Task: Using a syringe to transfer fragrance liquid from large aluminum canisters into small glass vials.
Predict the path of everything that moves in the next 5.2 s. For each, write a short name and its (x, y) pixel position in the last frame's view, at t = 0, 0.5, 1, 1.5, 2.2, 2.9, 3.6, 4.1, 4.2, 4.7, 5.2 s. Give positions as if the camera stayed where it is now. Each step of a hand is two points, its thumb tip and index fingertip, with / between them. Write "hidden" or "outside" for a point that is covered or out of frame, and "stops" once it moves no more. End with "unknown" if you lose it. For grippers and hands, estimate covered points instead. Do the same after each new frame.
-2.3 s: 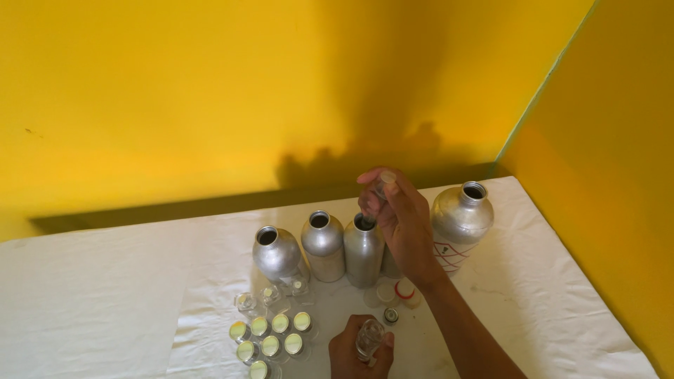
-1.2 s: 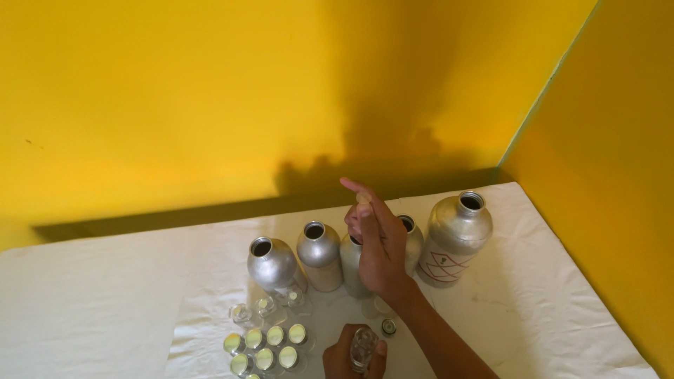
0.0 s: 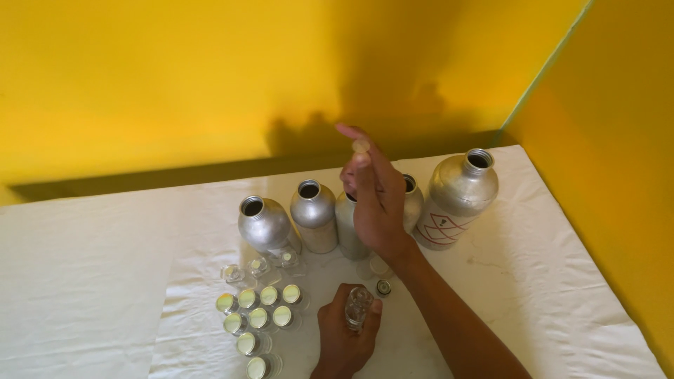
clear plastic syringe: (359, 164) (356, 170) (363, 168) (365, 169) (367, 170) (359, 168) (359, 169) (365, 169) (368, 169) (375, 168) (386, 162)
left hand: (379, 304)/(369, 302) (373, 303)/(366, 303) (373, 300)/(367, 302) (374, 299)/(367, 302) (373, 302)/(366, 302) (383, 313)/(373, 304) (376, 306)/(369, 297) (370, 297)/(362, 308) stops
right hand: (361, 158)/(341, 135) (353, 156)/(338, 119) (366, 146)/(338, 139) (368, 149)/(338, 134) (375, 144)/(349, 142) (363, 148)/(336, 141) (358, 151)/(332, 144) (369, 149)/(341, 144) (373, 147)/(344, 142) (386, 145)/(356, 135) (408, 142)/(376, 123)

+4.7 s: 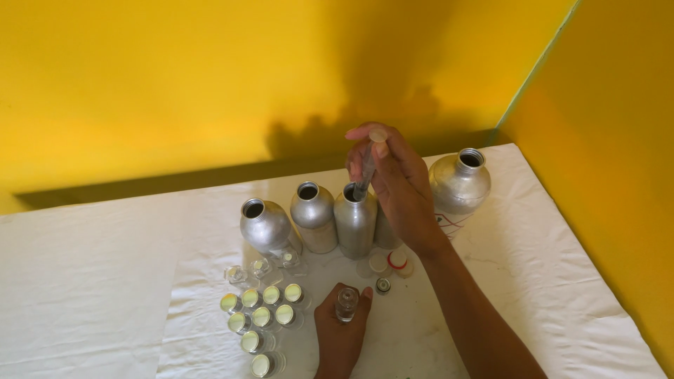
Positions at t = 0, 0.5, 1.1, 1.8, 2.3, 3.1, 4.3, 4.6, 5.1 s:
small clear glass vial: (347, 304) (348, 302) (348, 303) (348, 300) (347, 290) stops
left hand: (369, 293)/(362, 310) (370, 293)/(362, 310) (371, 293)/(363, 310) (372, 294)/(362, 298) (365, 290)/(359, 283) stops
right hand: (378, 144)/(350, 136) (398, 141)/(368, 124) (371, 146)/(348, 142) (372, 146)/(347, 137) (372, 146)/(347, 133) (373, 145)/(348, 135) (383, 146)/(354, 122) (384, 142)/(360, 136) (386, 144)/(362, 138)

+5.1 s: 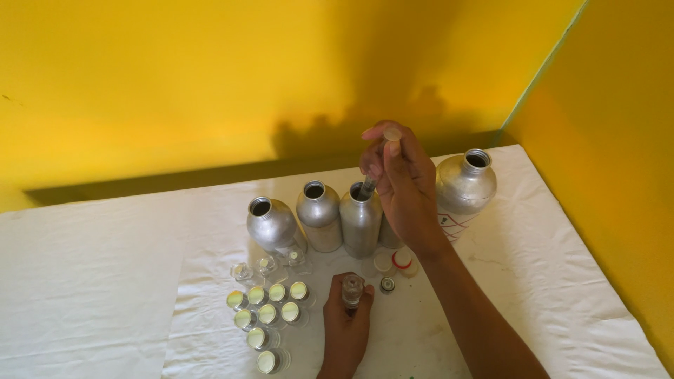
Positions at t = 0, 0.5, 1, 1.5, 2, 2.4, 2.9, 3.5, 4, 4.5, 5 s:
clear plastic syringe: (377, 166) (377, 167) (378, 166) (378, 167) (378, 166) (377, 167) (376, 168) (380, 150) (376, 147) (382, 148) (437, 132)
right hand: (392, 143)/(367, 137) (388, 148)/(361, 140) (388, 148)/(362, 136) (388, 149)/(362, 136) (389, 149)/(364, 132) (388, 149)/(362, 134) (386, 148)/(360, 134) (364, 166)/(382, 97) (362, 163)/(361, 121) (366, 164)/(366, 127) (415, 143)/(428, 105)

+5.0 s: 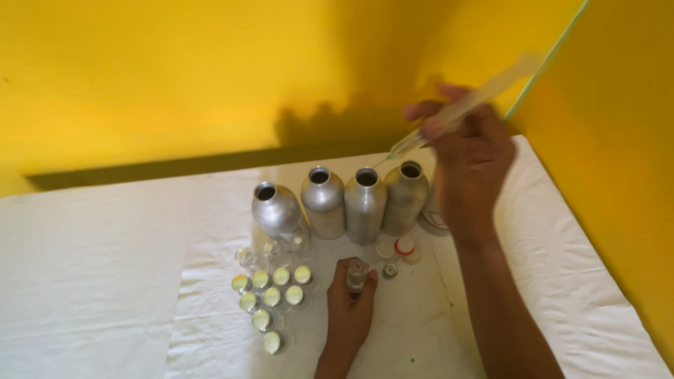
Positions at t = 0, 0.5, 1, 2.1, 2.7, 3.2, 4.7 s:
clear plastic syringe: (448, 117) (476, 246) (457, 256) (451, 250) (450, 289) (445, 284) (437, 279)
left hand: (374, 276)/(368, 269) (367, 276)/(360, 255) (370, 278)/(360, 257) (374, 282)/(363, 256) (371, 280)/(361, 254) (372, 284)/(365, 258) (371, 286)/(365, 260)
right hand: (425, 128)/(440, 89) (487, 249)/(492, 236) (469, 255)/(468, 249) (453, 250)/(453, 235) (444, 287)/(457, 277) (429, 285)/(496, 264) (432, 282)/(486, 275)

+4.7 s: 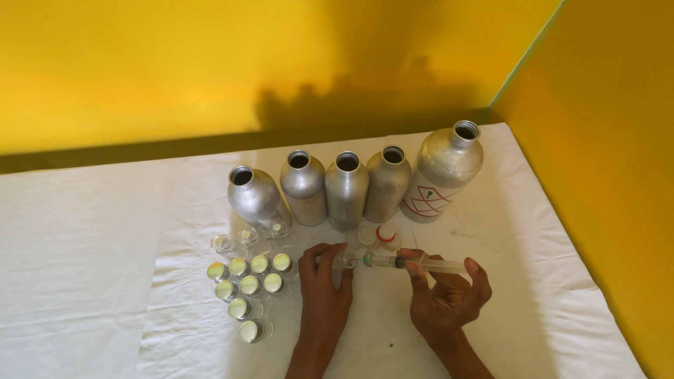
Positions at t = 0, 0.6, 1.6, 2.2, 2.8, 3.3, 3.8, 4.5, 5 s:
clear plastic syringe: (415, 264) (406, 275) (408, 272) (408, 270) (408, 270) (406, 273) (404, 273) (406, 272) (398, 253)
right hand: (410, 268)/(463, 261) (398, 275)/(447, 274) (401, 276)/(450, 273) (404, 274)/(451, 268) (404, 274)/(452, 269) (401, 277)/(446, 278) (398, 280)/(443, 284) (404, 277)/(448, 277) (404, 258)/(404, 229)

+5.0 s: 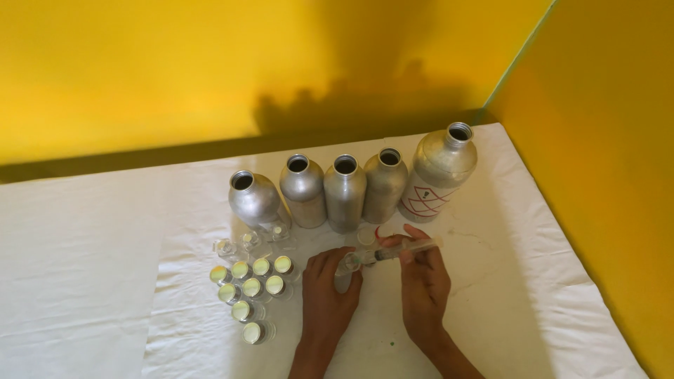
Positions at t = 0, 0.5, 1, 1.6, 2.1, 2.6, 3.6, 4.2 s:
clear plastic syringe: (397, 251) (379, 231) (382, 216) (400, 215) (404, 215) (412, 213) (385, 238) (393, 272)
right hand: (403, 256)/(402, 227) (394, 203)/(386, 247) (396, 192)/(393, 235) (411, 189)/(413, 229) (416, 189)/(414, 231) (428, 185)/(422, 227) (406, 231)/(383, 240) (394, 275)/(406, 256)

